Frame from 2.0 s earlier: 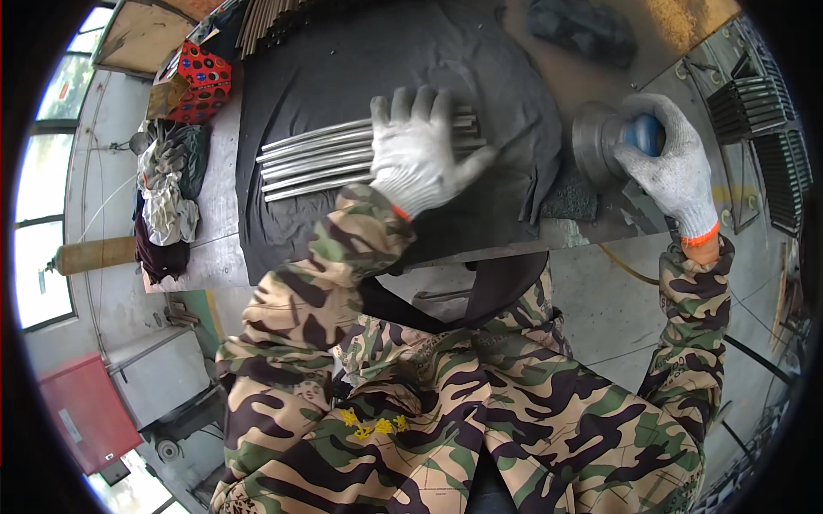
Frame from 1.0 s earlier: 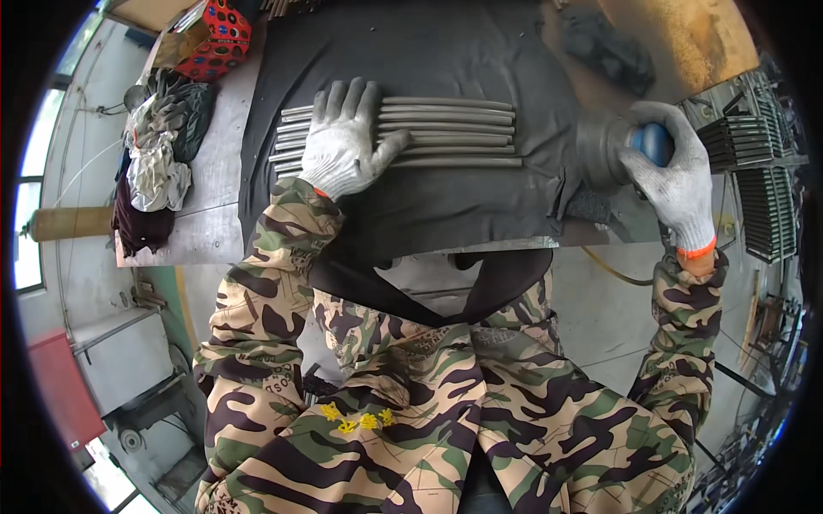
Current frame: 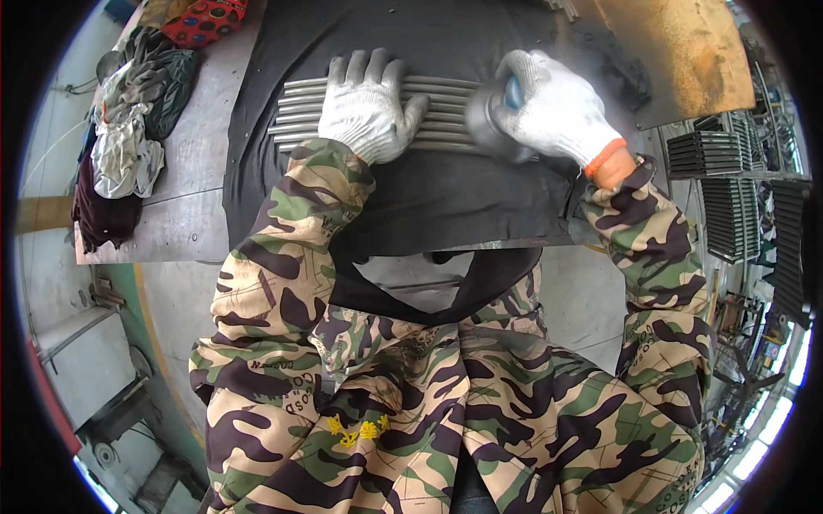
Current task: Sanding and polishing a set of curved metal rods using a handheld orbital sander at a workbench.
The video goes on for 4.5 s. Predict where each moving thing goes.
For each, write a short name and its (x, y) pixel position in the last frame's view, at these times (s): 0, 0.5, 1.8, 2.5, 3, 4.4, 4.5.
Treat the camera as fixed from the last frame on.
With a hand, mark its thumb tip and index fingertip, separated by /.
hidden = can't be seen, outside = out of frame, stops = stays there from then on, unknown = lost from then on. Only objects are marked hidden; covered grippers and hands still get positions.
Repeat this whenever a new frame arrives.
bunch of silver metal rods: (409, 112) (410, 110) (410, 120) (417, 118) (419, 115) (418, 130) (416, 128)
blue orbital sander: (504, 111) (512, 121) (512, 135) (504, 123) (516, 133) (448, 121) (446, 115)
left hand: (420, 102)/(401, 63) (425, 91)/(400, 57) (388, 99)/(361, 64) (389, 92)/(363, 61) (379, 79)/(351, 54) (383, 95)/(367, 62) (382, 96)/(367, 64)
right hand: (504, 94)/(510, 69) (511, 108)/(519, 86) (516, 120)/(518, 100) (502, 112)/(510, 87) (519, 126)/(522, 107) (449, 87)/(456, 68) (447, 87)/(456, 68)

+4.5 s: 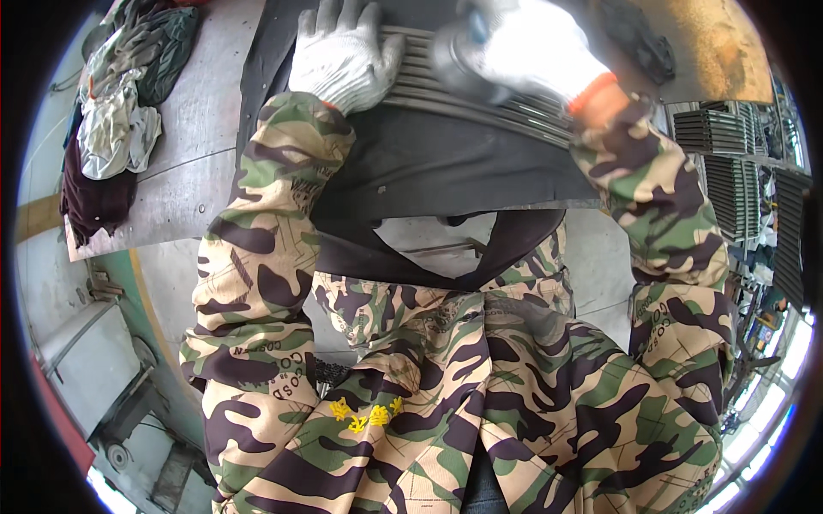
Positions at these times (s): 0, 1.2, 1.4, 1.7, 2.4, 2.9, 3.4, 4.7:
bunch of silver metal rods: (432, 72) (432, 81) (428, 89) (416, 96) (417, 80) (411, 31) (417, 38) (388, 41)
blue orbital sander: (468, 51) (515, 94) (521, 77) (523, 55) (646, 98) (665, 86) (686, 105) (686, 105)
left hand: (393, 39)/(376, 6) (361, 40)/(353, 18) (356, 50)/(334, 20) (353, 67)/(326, 38) (461, 137)/(486, 50) (428, 67)/outside (356, 89)/(311, 12) (365, 56)/(312, 4)
right hand: (468, 22)/(476, 6) (527, 77)/(530, 57) (529, 55)/(533, 43) (539, 47)/(537, 30) (658, 92)/(667, 73) (671, 61)/(694, 42) (522, 30)/outside (500, 43)/(502, 2)

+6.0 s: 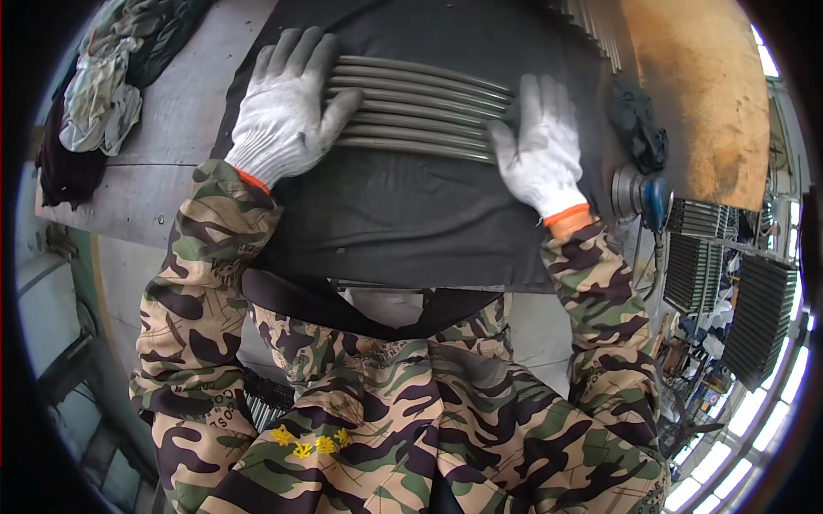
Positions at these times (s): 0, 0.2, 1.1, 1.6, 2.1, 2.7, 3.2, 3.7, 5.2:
bunch of silver metal rods: (406, 105) (430, 111) (447, 107) (438, 114) (424, 118) (409, 109) (401, 101) (410, 114) (433, 137)
dark blue-gray rag: (638, 122) (638, 122) (638, 122) (638, 122) (638, 122) (638, 122) (638, 122) (638, 122) (402, 107)
left hand: (344, 90)/(329, 32) (341, 85)/(323, 36) (325, 85)/(324, 33) (314, 114)/(307, 54) (295, 110)/(298, 58) (285, 109)/(291, 59) (285, 95)/(279, 49) (298, 122)/(289, 66) (320, 128)/(296, 59)
right hand: (482, 122)/(512, 81) (335, 142)/(350, 73) (324, 150)/(354, 75) (526, 139)/(543, 106) (384, 120)/(400, 80) (423, 111)/(443, 76) (472, 110)/(498, 82) (557, 144)/(578, 125) (336, 138)/(342, 106)

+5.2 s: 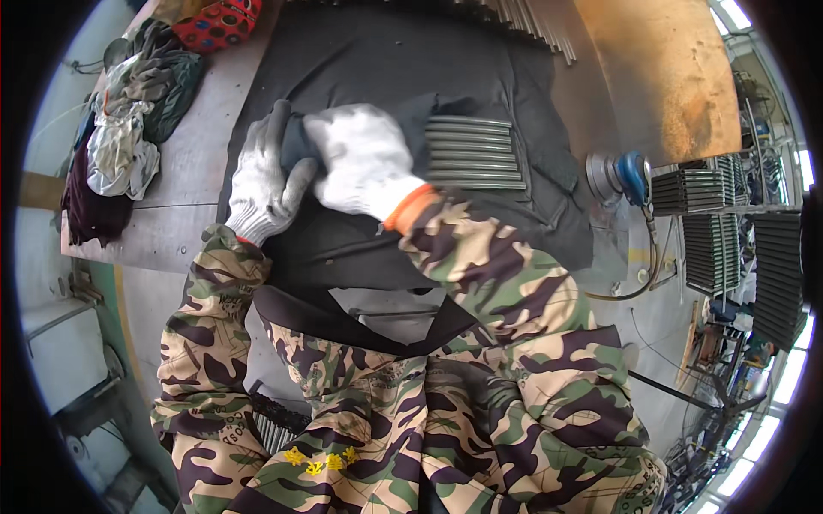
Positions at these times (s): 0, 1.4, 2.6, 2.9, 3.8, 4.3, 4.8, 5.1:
bunch of silver metal rods: (409, 152) (395, 138) (384, 138) (408, 141) (401, 134) (386, 133) (396, 144) (412, 154)
dark blue-gray rag: (373, 128) (533, 99) (470, 117) (409, 117) (568, 107) stops
left hand: (308, 159)/(279, 104) (326, 143)/(306, 95) (326, 153)/(311, 102) (316, 150)/(305, 96) (312, 164)/(302, 101) (279, 163)/(282, 105) (312, 172)/(298, 137) (331, 178)/(319, 154)
right hand: (324, 167)/(326, 138) (523, 122)/(542, 78) (464, 139)/(469, 95) (373, 154)/(378, 109) (470, 163)/(467, 109) (452, 161)/(455, 121) (475, 174)/(462, 158) (493, 156)/(486, 141)

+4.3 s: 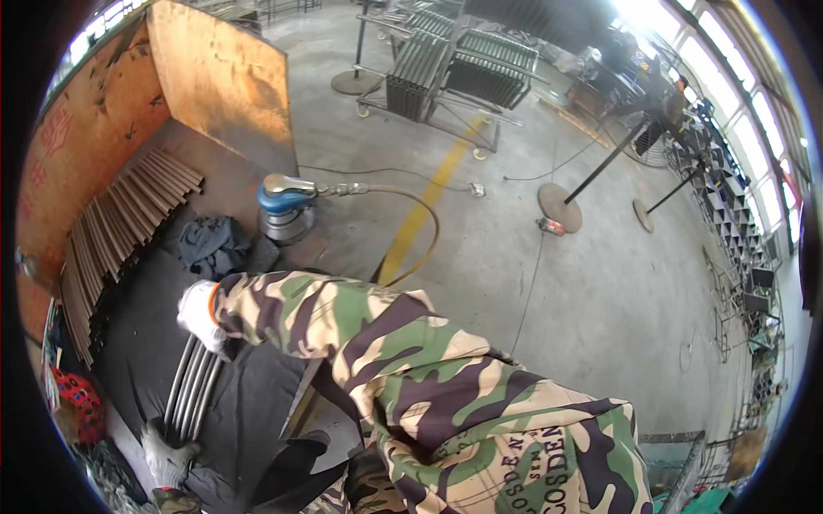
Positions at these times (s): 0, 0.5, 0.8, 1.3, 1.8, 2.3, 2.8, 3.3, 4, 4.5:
bunch of silver metal rods: (197, 377) (198, 387) (206, 384) (162, 392) (157, 465) (108, 423) hidden (144, 314) (221, 389) (265, 428)
dark blue-gray rag: (213, 247) (213, 247) (213, 247) (213, 247) (213, 247) (213, 247) (188, 209) (157, 360) (198, 350) (126, 249)
left hand: (191, 450)/(155, 423) (200, 442)/(176, 435) (206, 438)/(188, 434) (194, 434)/(174, 427) (199, 433)/(190, 435) (178, 448)/(174, 450) (169, 478)/(161, 470) (238, 386)/(220, 381) (337, 477)/(327, 444) (373, 479)/(351, 461)
right hand: (229, 349)/(205, 324) (234, 352)/(222, 351) (226, 330)/(216, 325) (139, 370)/(116, 338) unknown

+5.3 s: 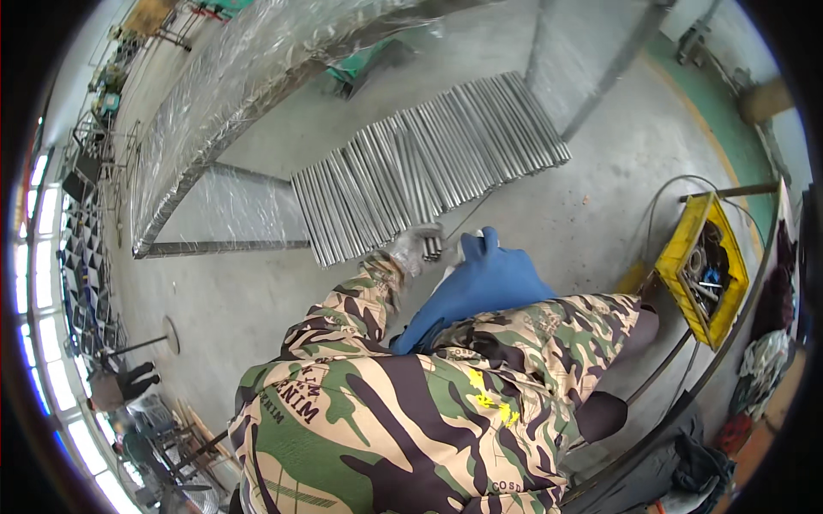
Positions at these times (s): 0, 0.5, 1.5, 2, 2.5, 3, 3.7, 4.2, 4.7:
bunch of silver metal rods: (414, 193) (334, 190) (322, 191) (326, 192) hidden hidden hidden hidden hidden
dark blue-gray rag: (697, 473) (732, 430) (721, 395) (704, 417) (641, 470) outside (536, 513) stops
left hand: (436, 231)/(441, 230) (360, 222)/(364, 223) (356, 219)/(356, 222) (352, 221)/(352, 223) (459, 169)/(459, 150) (677, 318)/(694, 316) (670, 374)/(692, 377) stops
right hand: (719, 476)/(725, 453) (721, 392)/(715, 373) (699, 395)/(693, 381) (695, 401)/(692, 388) (649, 493)/(653, 486) outside outside outside outside

